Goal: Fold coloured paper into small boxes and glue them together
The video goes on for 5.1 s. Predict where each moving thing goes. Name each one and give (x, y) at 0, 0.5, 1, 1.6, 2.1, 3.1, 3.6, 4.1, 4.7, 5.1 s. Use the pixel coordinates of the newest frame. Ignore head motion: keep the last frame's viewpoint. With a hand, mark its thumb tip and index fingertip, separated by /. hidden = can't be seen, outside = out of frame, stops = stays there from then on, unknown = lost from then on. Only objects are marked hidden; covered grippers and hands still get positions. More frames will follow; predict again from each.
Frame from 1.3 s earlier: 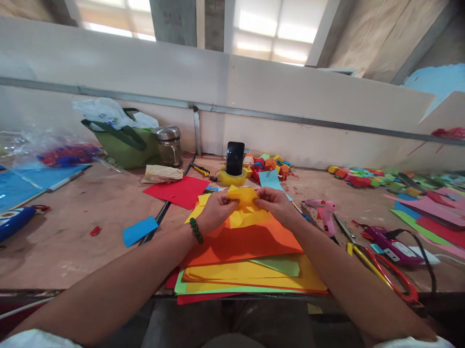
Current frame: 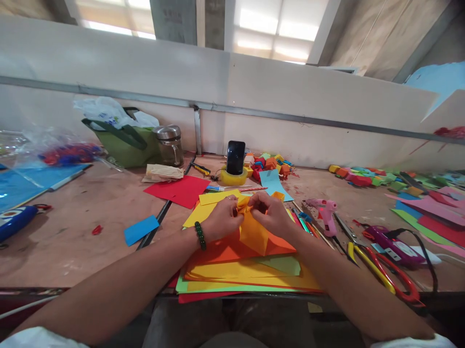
yellow paper, partly folded: (251, 225) (249, 223) (247, 222) (244, 228) (246, 234) (250, 227) (251, 229) (252, 231) (253, 221) (248, 224)
left hand: (240, 214)/(239, 218) (242, 209)/(245, 213) (243, 201)/(242, 208) (247, 208)/(242, 210) (248, 215)/(242, 218) (242, 215)/(241, 221) (241, 218)/(238, 225) (242, 222)/(243, 224) (244, 211)/(242, 215) (251, 217)/(247, 221)
right hand: (254, 211)/(250, 208) (250, 210)/(252, 213) (260, 192)/(255, 199) (253, 206)/(252, 209) (250, 204)/(252, 208) (255, 212)/(250, 219) (252, 215)/(250, 217) (252, 218)/(253, 223) (252, 210)/(253, 214) (252, 211)/(246, 212)

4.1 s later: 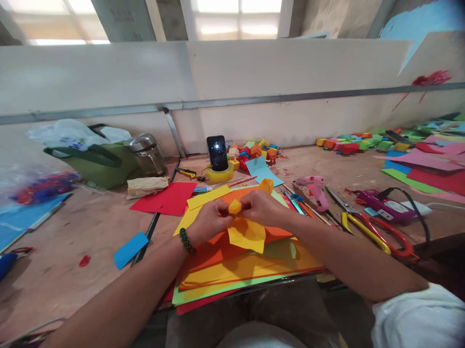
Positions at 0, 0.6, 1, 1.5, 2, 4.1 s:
yellow paper, partly folded: (243, 225) (242, 215) (238, 220) (236, 217) (238, 224) (242, 227)
left hand: (231, 219)/(233, 220) (229, 209)/(228, 213) (238, 212)/(236, 217) (231, 204)/(236, 197) (231, 207)/(239, 207) (234, 226)/(244, 190)
right hand: (242, 212)/(243, 217) (240, 204)/(242, 209) (239, 205)/(234, 208) (236, 205)/(237, 199) (239, 200)/(234, 209) (242, 206)/(237, 206)

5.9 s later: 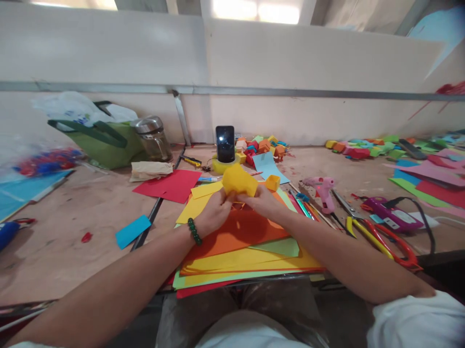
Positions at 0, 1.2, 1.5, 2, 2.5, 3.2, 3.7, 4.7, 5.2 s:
yellow paper, partly folded: (239, 184) (240, 199) (238, 197) (237, 197) (237, 191) (235, 193) (239, 198) (237, 198) (234, 196)
left hand: (240, 195)/(242, 196) (227, 200)/(228, 193) (225, 199)/(224, 196) (225, 198)/(225, 196) (224, 195)/(221, 200) (227, 196)/(225, 203) (232, 200)/(237, 208) (230, 200)/(235, 206) (225, 199)/(230, 200)

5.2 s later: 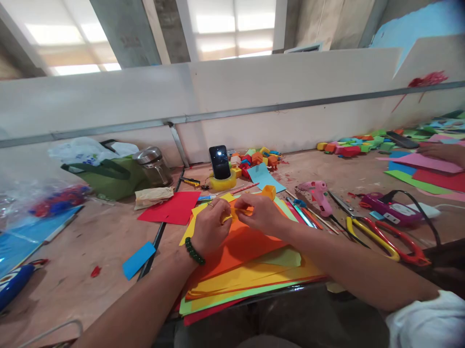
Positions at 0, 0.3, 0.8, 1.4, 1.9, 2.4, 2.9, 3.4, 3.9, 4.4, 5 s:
yellow paper, partly folded: (232, 213) (232, 213) (232, 215) (239, 211) (238, 222) (237, 216) (235, 211) (236, 212) (230, 206) stops
left hand: (223, 216)/(227, 217) (222, 217)/(229, 212) (227, 218)/(234, 216) (235, 217)/(235, 218) (233, 219)/(235, 225) (234, 218)/(236, 222) (231, 213)/(235, 215) (230, 216)/(234, 219) (226, 210)/(230, 207) (228, 212)/(232, 208) (228, 213)/(231, 212)
right hand: (238, 212)/(237, 212) (238, 210)/(241, 214) (236, 214)/(236, 216) (241, 212)/(229, 193) (242, 214)/(226, 196) (240, 217)/(232, 199) (241, 215)/(239, 211) (242, 212)/(239, 211) (242, 203)/(240, 201) (240, 207)/(234, 209) (233, 211)/(235, 214)

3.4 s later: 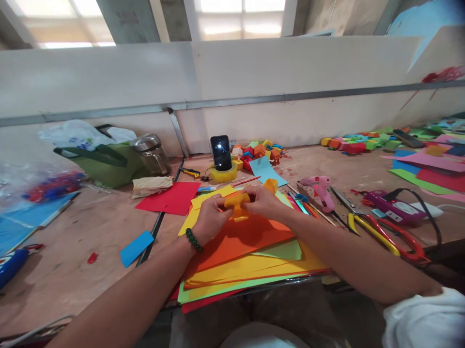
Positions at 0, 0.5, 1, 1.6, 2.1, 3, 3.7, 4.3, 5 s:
yellow paper, partly folded: (237, 204) (231, 198) (231, 199) (228, 199) (226, 199) (226, 198) (231, 207) stops
left hand: (231, 208)/(234, 211) (227, 201)/(231, 199) (229, 203)/(233, 200) (229, 204)/(231, 204) (227, 202)/(229, 202) (221, 202)/(232, 193) (231, 205)/(234, 207) (226, 202)/(232, 202) (226, 203)/(231, 194)
right hand: (244, 204)/(241, 204) (243, 196)/(242, 193) (241, 200)/(235, 201) (234, 203)/(236, 206) (236, 211)/(235, 202) (240, 206)/(236, 206) (237, 209)/(239, 209) (239, 206)/(236, 209) (243, 206)/(242, 207)

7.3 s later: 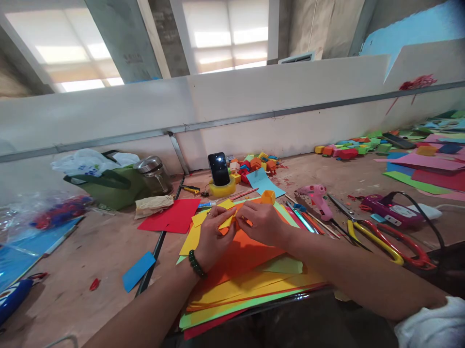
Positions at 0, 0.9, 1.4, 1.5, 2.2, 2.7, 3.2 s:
yellow paper, partly folded: (228, 222) (229, 222) (229, 223) (228, 222) (228, 210) (233, 216) (232, 219)
left hand: (231, 220)/(239, 209) (230, 220)/(223, 195) (225, 221)/(222, 201) (226, 221)/(224, 202) (232, 217)/(227, 197) (236, 219)/(238, 223) (233, 220)/(235, 223)
right hand: (240, 216)/(241, 222) (234, 215)/(237, 218) (232, 232)/(225, 212) (231, 232)/(225, 214) (238, 218)/(232, 218) (240, 216)/(241, 217) (239, 218)/(240, 221)

